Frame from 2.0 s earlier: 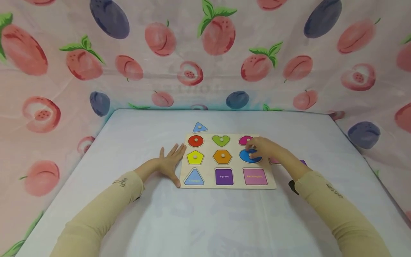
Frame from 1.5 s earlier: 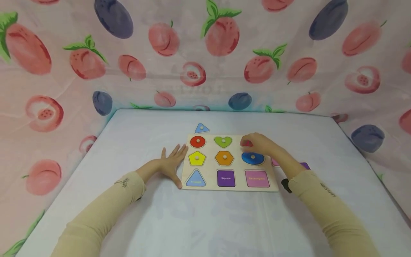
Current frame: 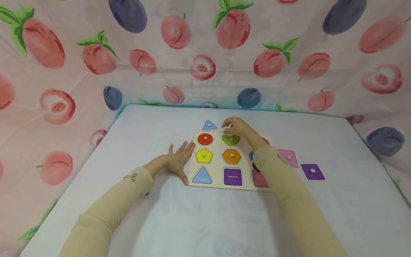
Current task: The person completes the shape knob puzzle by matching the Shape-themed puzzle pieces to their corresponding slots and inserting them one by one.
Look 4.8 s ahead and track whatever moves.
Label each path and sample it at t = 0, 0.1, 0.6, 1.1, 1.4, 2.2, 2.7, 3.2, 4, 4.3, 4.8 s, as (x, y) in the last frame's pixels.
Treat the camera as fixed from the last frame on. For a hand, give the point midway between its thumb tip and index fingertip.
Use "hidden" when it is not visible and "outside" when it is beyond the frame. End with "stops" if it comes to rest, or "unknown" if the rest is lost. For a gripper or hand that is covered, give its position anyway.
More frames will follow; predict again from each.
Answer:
light blue triangle puzzle piece: (209, 126) (209, 126) (209, 126) (209, 126) (209, 125) (210, 125) (212, 127) (218, 127) (224, 129) stops
right hand: (224, 130) (222, 129) (216, 126) (211, 125) (212, 126) (212, 126) (215, 126) (221, 126) (226, 128) (226, 131) (226, 132)

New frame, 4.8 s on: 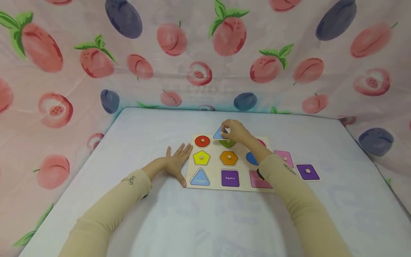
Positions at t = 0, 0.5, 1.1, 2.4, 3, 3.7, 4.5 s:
light blue triangle puzzle piece: (221, 134) (223, 139) (221, 147) (211, 165) (206, 171) (203, 175) (199, 177)
right hand: (223, 134) (225, 139) (222, 149) (213, 166) (208, 171) (204, 175) (200, 178)

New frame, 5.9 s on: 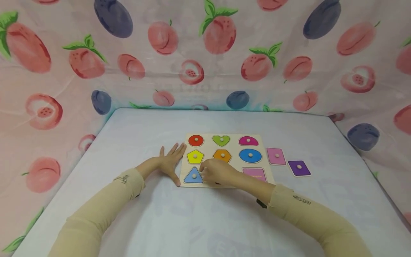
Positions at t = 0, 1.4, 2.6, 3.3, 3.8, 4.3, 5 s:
right hand: (202, 176) (247, 157) (283, 156) (295, 163) (298, 167) stops

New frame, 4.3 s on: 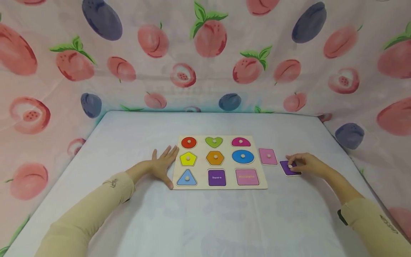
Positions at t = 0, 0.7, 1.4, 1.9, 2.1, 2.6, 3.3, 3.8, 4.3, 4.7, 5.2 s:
purple square puzzle piece: (290, 168) (291, 167) (289, 162) (282, 160) (277, 160) (266, 162) (247, 161) (234, 165) (226, 171) (222, 174) (219, 176)
right hand: (289, 168) (289, 167) (288, 162) (281, 160) (276, 160) (265, 161) (247, 161) (234, 164) (226, 170) (222, 173) (218, 175)

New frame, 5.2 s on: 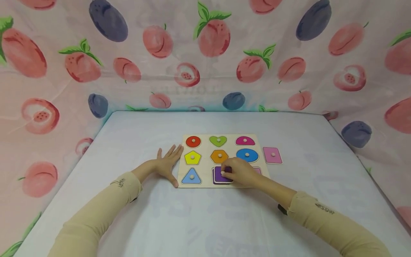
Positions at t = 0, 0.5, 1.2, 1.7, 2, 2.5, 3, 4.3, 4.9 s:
right hand: (222, 174) (221, 175) (221, 175) (220, 176) (220, 175) (221, 175) (221, 174) (247, 163) (253, 160)

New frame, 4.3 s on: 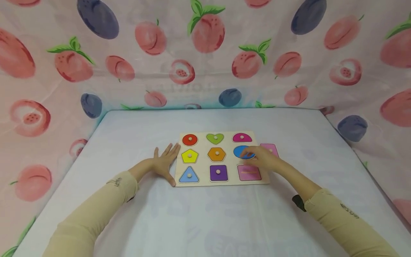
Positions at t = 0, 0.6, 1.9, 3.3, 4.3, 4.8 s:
right hand: (244, 161) (250, 157) (268, 148) (270, 152) (273, 153) (274, 150)

